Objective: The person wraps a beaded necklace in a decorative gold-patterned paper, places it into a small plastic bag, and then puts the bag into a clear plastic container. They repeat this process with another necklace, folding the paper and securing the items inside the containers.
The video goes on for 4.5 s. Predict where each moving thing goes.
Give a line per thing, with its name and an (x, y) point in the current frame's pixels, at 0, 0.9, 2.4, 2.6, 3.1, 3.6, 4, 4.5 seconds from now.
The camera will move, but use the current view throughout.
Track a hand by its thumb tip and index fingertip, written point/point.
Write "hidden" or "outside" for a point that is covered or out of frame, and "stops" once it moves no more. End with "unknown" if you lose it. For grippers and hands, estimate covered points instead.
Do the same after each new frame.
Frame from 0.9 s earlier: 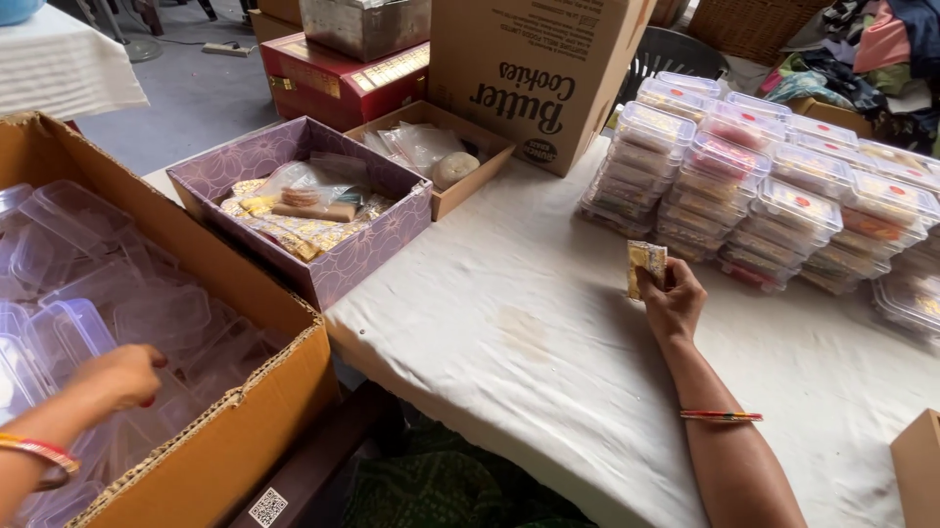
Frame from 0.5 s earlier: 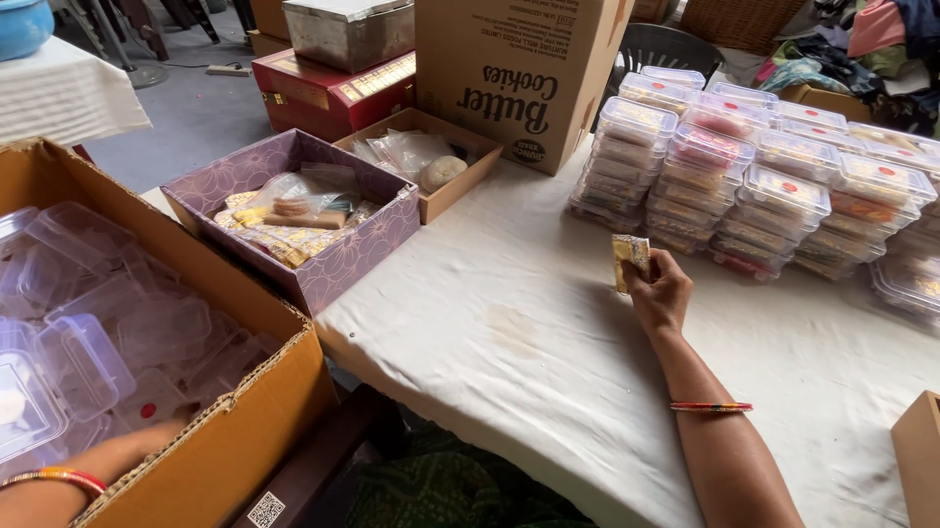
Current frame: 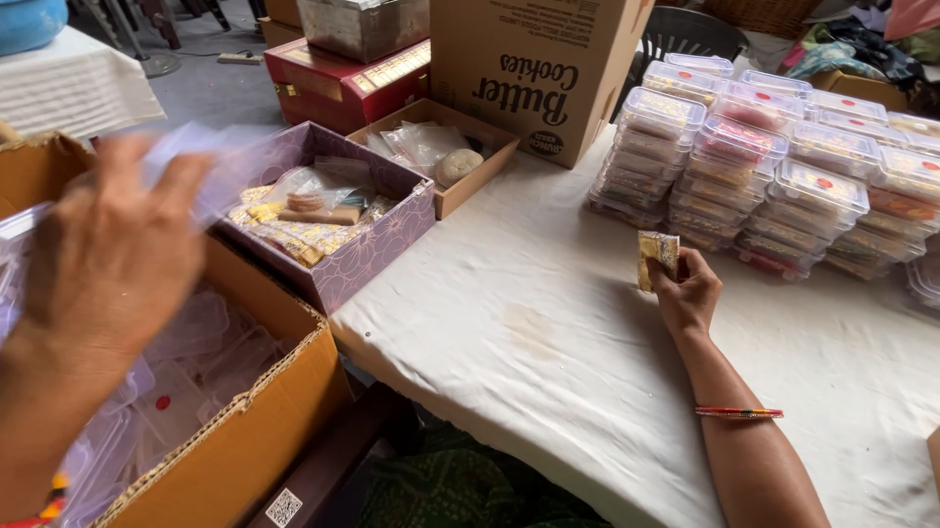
gold-patterned paper packet: (656, 260) (659, 245) (632, 280) (631, 279) (635, 282) stops
clear plastic container with red sticker: (217, 166) (641, 276) (643, 272) (642, 272) (642, 275) stops
left hand: (196, 214)/(190, 175) (633, 291)/(610, 271) (611, 292)/(623, 271) (611, 296)/(617, 280) (612, 300)/(614, 284) (607, 314)/(624, 286) (606, 314)/(624, 285) (622, 313)/(631, 262)
right hand: (650, 259)/(665, 253) (663, 251)/(676, 239) (640, 296)/(639, 288) (641, 297)/(644, 291) (657, 296)/(647, 300) (642, 290)/(646, 282) (714, 244)/(742, 242) (691, 248)/(668, 272)

